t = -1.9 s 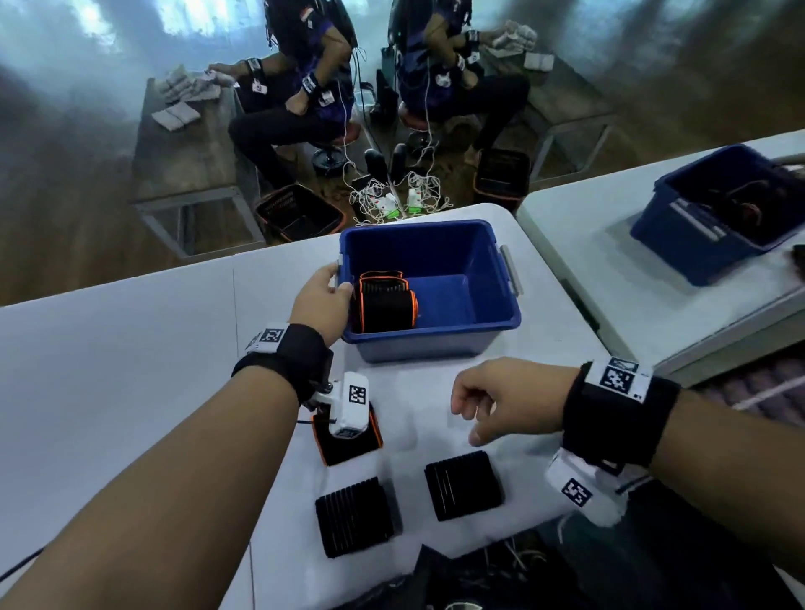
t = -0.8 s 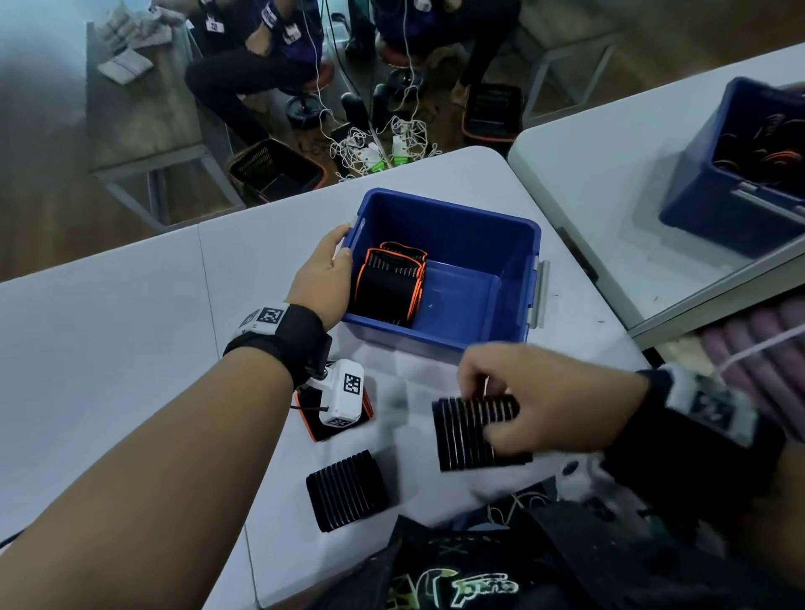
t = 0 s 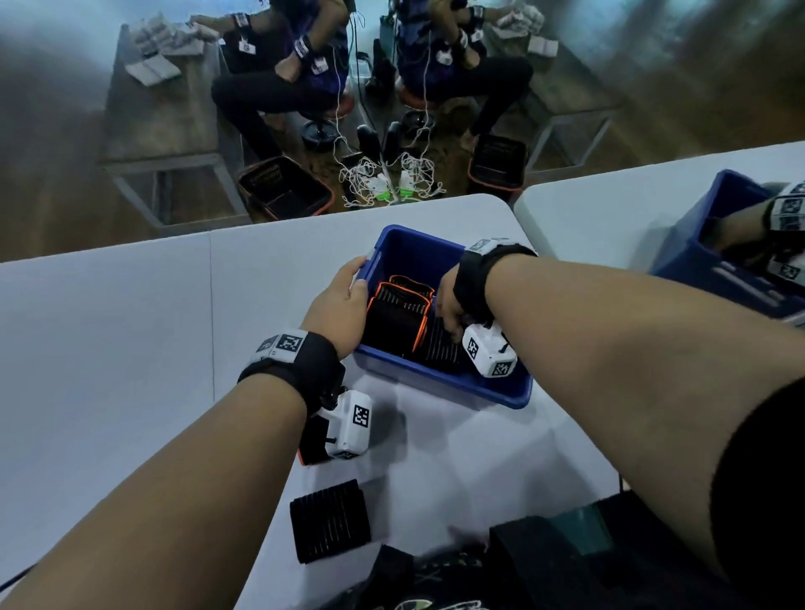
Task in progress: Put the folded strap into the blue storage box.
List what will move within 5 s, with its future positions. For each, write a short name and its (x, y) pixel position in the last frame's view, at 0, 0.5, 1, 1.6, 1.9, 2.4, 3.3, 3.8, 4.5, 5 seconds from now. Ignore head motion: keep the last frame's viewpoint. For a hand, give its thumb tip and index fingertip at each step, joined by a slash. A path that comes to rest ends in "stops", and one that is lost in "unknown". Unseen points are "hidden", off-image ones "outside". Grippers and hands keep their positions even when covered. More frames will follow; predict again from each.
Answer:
black folded strap with orange edges: (314, 440) (314, 440) (314, 440) (314, 440) (325, 433) (326, 430) (419, 444) (471, 309) (459, 318) (449, 319)
left hand: (359, 279)/(366, 256) (358, 278)/(365, 256) (358, 276)/(366, 254) (366, 300)/(367, 265) (360, 325)/(362, 277) (359, 326)/(359, 280) (356, 323)/(359, 282) (356, 324)/(358, 282) (355, 322)/(358, 285) (353, 332)/(349, 295)

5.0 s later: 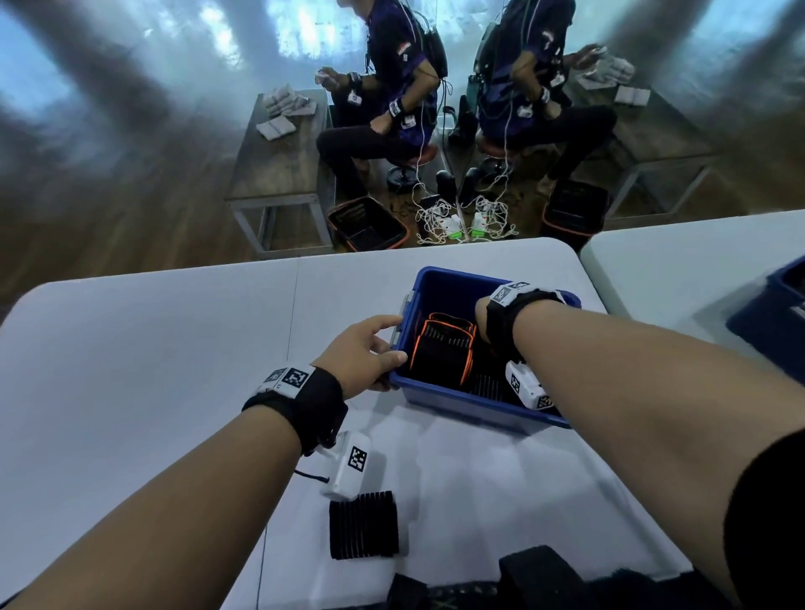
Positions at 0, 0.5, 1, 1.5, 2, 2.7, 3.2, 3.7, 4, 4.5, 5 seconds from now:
blue storage box: (484, 352) (472, 351) (471, 356) (468, 354) (457, 361) (457, 360) (453, 361) (456, 360) (458, 360) (471, 357) (472, 355)
black ribbed folded strap: (364, 526) (364, 526) (364, 526) (364, 526) (354, 533) (416, 484) (488, 350) (487, 364) (484, 361) stops
left hand: (402, 353)/(403, 320) (395, 373)/(386, 340) (402, 384)/(383, 335) (400, 391)/(399, 320) (398, 391)/(397, 323) (397, 391)/(393, 316) (396, 387)/(382, 319) (398, 384)/(375, 319) (399, 383)/(382, 329) stops

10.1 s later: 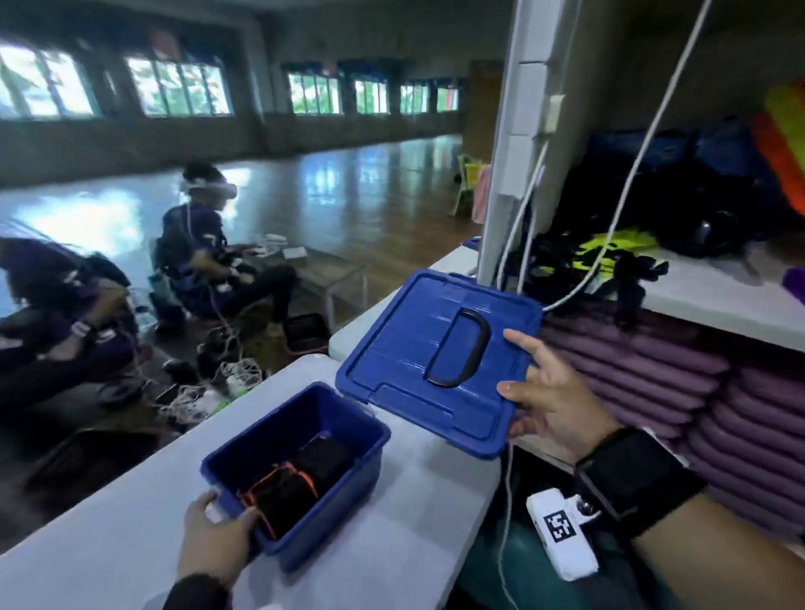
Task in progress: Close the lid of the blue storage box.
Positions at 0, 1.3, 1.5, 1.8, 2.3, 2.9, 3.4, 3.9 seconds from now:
blue storage box: hidden (314, 466) (312, 463) (312, 464) (306, 470) (286, 494) (278, 503) (276, 503)
blue lid with black handle: hidden (315, 443) (310, 446) (304, 452) (296, 459) (275, 485) (268, 494) (267, 495)

